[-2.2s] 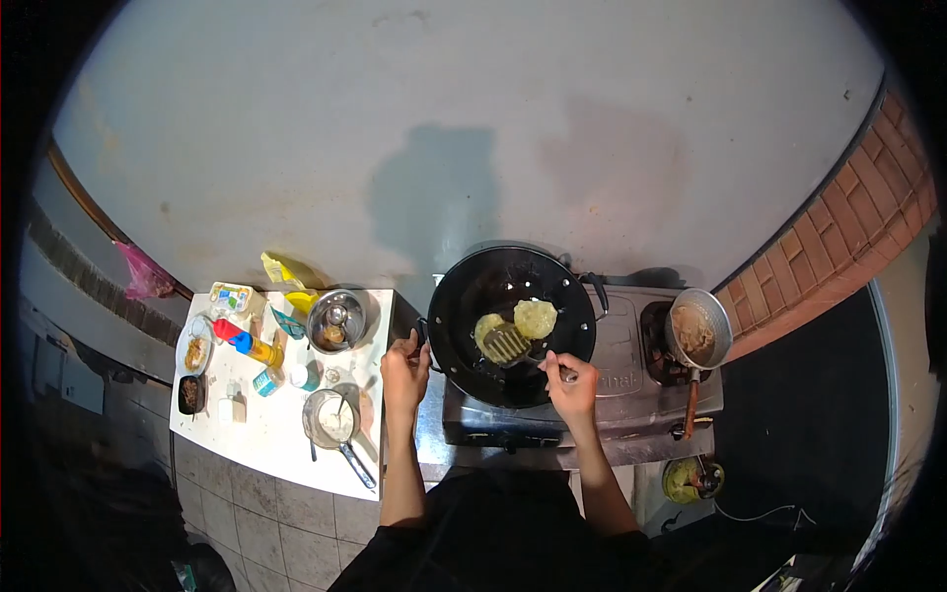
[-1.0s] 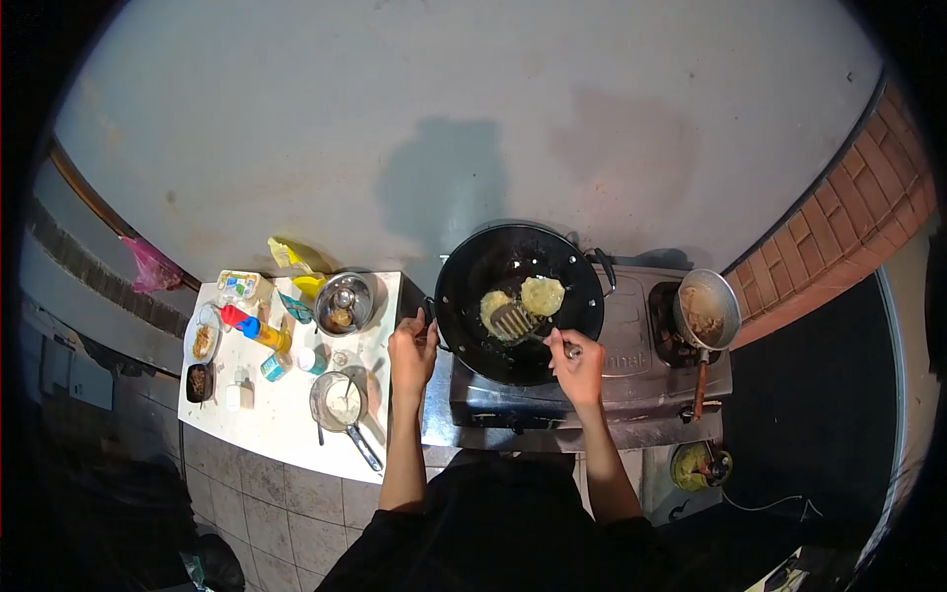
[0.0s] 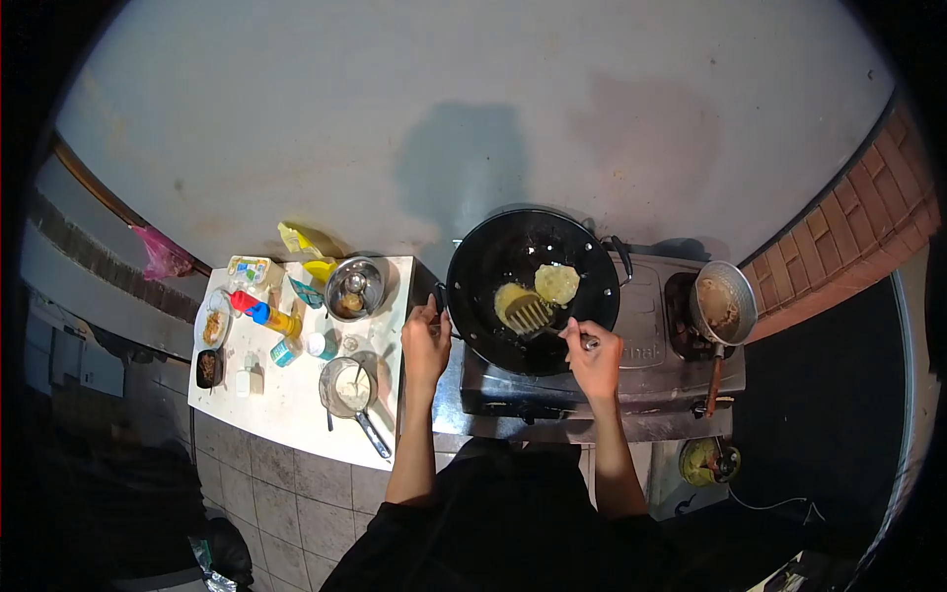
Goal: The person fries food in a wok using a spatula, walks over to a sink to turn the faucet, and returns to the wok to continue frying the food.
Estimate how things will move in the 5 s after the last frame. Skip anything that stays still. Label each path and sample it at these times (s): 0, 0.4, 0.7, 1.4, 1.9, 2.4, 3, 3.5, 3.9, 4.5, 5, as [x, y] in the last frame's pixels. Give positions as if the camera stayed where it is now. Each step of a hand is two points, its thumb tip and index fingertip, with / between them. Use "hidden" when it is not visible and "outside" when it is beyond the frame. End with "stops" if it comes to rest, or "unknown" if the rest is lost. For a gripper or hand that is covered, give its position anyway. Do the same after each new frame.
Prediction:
black slotted spatula: [545, 323] [549, 325] [576, 300] [574, 311] [546, 323] [556, 322] [555, 301] [591, 303] [603, 291] [586, 282] [577, 266]
right hand: [568, 321]/[567, 335] [576, 320]/[574, 335] [606, 298]/[600, 315] [605, 301]/[600, 319] [563, 324]/[570, 334] [575, 323]/[581, 335] [579, 298]/[575, 313] [595, 308]/[603, 311] [598, 303]/[609, 306] [584, 284]/[594, 291] [577, 286]/[587, 289]

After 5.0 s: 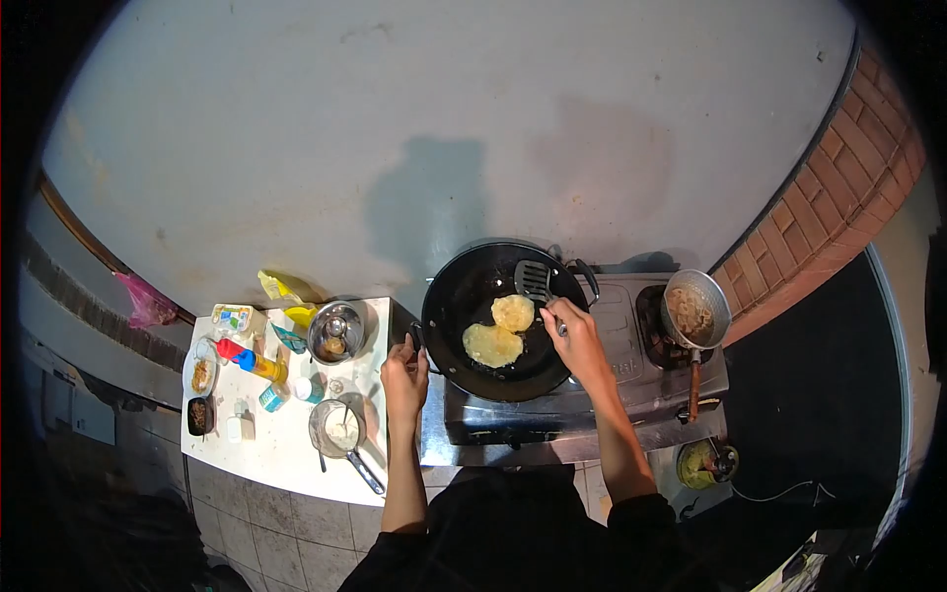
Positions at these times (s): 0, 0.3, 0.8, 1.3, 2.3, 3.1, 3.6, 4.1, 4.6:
black slotted spatula: [542, 293] [555, 311] [544, 333] [526, 344] [560, 323] [538, 313] [542, 302] [555, 287] [530, 293]
right hand: [544, 312]/[554, 314] [554, 328]/[564, 330] [546, 349]/[556, 352] [542, 346]/[548, 355] [569, 326]/[577, 337] [546, 297]/[556, 309] [544, 321]/[553, 317] [558, 313]/[568, 312] [536, 326]/[545, 321]

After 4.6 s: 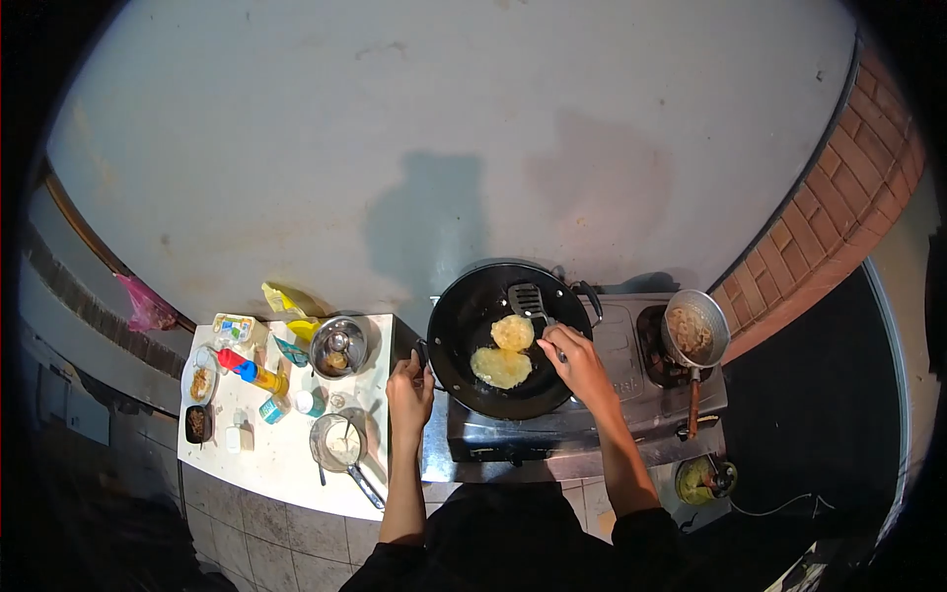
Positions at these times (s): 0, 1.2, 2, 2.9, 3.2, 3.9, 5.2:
black slotted spatula: [536, 314] [531, 355] [530, 361] [537, 360] stops
right hand: [541, 346]/[550, 341] [573, 344]/[566, 361] [550, 367]/[554, 369] [560, 352]/[562, 365] [558, 356]/[564, 372] [557, 355]/[567, 369] [559, 348]/[564, 363]

